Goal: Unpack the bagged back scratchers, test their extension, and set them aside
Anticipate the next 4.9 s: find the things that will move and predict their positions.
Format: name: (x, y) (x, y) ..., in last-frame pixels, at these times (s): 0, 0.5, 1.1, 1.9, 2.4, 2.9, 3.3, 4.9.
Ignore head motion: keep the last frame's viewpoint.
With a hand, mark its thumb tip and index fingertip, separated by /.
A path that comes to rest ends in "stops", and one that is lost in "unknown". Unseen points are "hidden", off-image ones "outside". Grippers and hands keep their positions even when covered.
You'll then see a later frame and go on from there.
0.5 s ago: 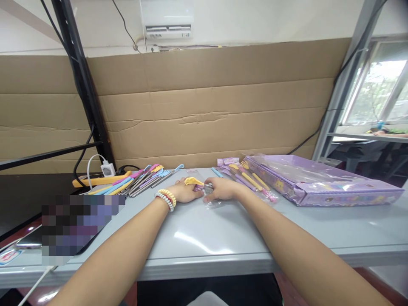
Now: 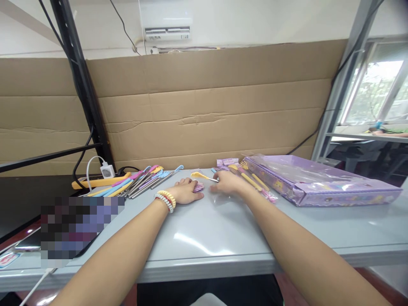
yellow telescopic back scratcher: (212, 179) (235, 165) (217, 169) (221, 167) (216, 161) (212, 164) (211, 162) (230, 158)
left hand: (204, 195)/(199, 186) (205, 194)/(199, 185) (204, 193)/(198, 184) (206, 179)/(206, 183) (204, 171)/(206, 174) (205, 170)/(199, 179) (198, 167)/(198, 173) (141, 158)/(144, 165)
right hand: (211, 190)/(214, 183) (221, 154)/(222, 169) (207, 162)/(213, 177) (203, 165)/(206, 174) (204, 168)/(203, 167) (213, 153)/(210, 162) (223, 144)/(218, 157) (349, 146)/(332, 147)

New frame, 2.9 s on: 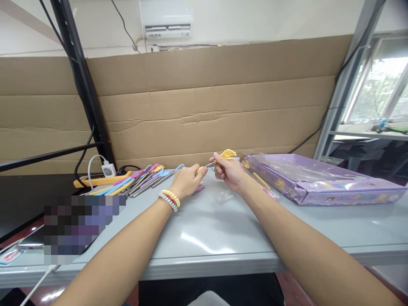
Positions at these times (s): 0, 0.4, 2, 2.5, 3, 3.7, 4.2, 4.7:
yellow telescopic back scratcher: (213, 163) (212, 160) (231, 157) (214, 156) (213, 162) (225, 167) (233, 166) (232, 166)
left hand: (206, 169)/(199, 178) (199, 166)/(199, 171) (142, 157)/(145, 164) (189, 155)/(181, 169) (204, 165)/(205, 175) (228, 189)/(219, 174) (232, 190)/(221, 177) (229, 189)/(210, 185)
right hand: (214, 152)/(211, 161) (224, 142)/(219, 156) (352, 144)/(335, 145) unknown

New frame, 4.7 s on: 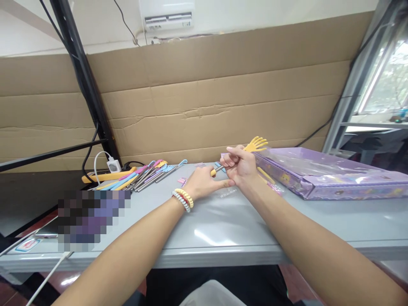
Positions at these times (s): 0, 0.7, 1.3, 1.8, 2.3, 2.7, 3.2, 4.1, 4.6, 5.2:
yellow telescopic back scratcher: (235, 160) (243, 155) (245, 156) (242, 157) (240, 159) (241, 159) (238, 160) (238, 162) (233, 164) (210, 161)
left hand: (231, 183)/(212, 180) (227, 179)/(207, 181) (198, 172)/(185, 179) (213, 172)/(207, 178) (214, 175)/(209, 182) (215, 174)/(210, 182) (216, 174)/(211, 183) (221, 171)/(208, 183) (224, 173)/(212, 188) (202, 168)/(192, 177)
right hand: (228, 148)/(242, 157) (222, 151)/(240, 162) (246, 142)/(254, 157) (243, 145)/(250, 158) (241, 147)/(250, 160) (240, 147)/(248, 160) (250, 136)/(244, 162) (245, 141)/(249, 157) (235, 144)/(240, 160) (233, 145)/(230, 146)

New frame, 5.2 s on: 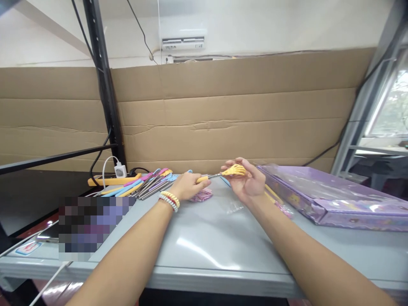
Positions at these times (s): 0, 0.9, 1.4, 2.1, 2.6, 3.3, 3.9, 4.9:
yellow telescopic back scratcher: (218, 175) (210, 183) (213, 184) (203, 173) (204, 176) (205, 168) (211, 176) (209, 175)
clear plastic bag: (231, 203) (231, 203) (231, 203) (231, 203) (230, 205) (232, 169) (238, 165) (237, 163)
left hand: (210, 181)/(198, 189) (192, 181)/(189, 182) (204, 186)/(199, 186) (203, 177)/(198, 184) (203, 180)/(198, 185) (204, 172)/(200, 182) (210, 179)/(206, 186) (207, 179)/(205, 182)
right hand: (243, 162)/(240, 162) (215, 186)/(221, 195) (217, 187)/(220, 189) (224, 175)/(225, 183) (219, 203)/(230, 201) (220, 179)/(232, 172) (224, 174)/(240, 167) (228, 173)/(234, 165)

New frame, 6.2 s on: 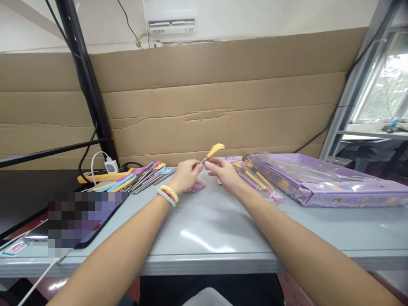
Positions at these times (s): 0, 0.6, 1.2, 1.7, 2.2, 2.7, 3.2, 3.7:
yellow telescopic back scratcher: (206, 159) (235, 162) (260, 153) (255, 158) (233, 163) (163, 150) (151, 168) hidden
left hand: (200, 163)/(201, 167) (231, 183)/(225, 177) (220, 175)/(207, 182) (136, 162)/(137, 158) (199, 164)/(199, 160) (159, 157)/(157, 159) (153, 165)/(146, 163) (178, 160)/(177, 154)
right hand: (206, 164)/(208, 162) (223, 151)/(243, 162) (268, 137)/(285, 151) (275, 138)/(270, 151) (263, 145)/(252, 155) (211, 176)/(213, 166) (213, 185)/(213, 181) (217, 175)/(218, 177)

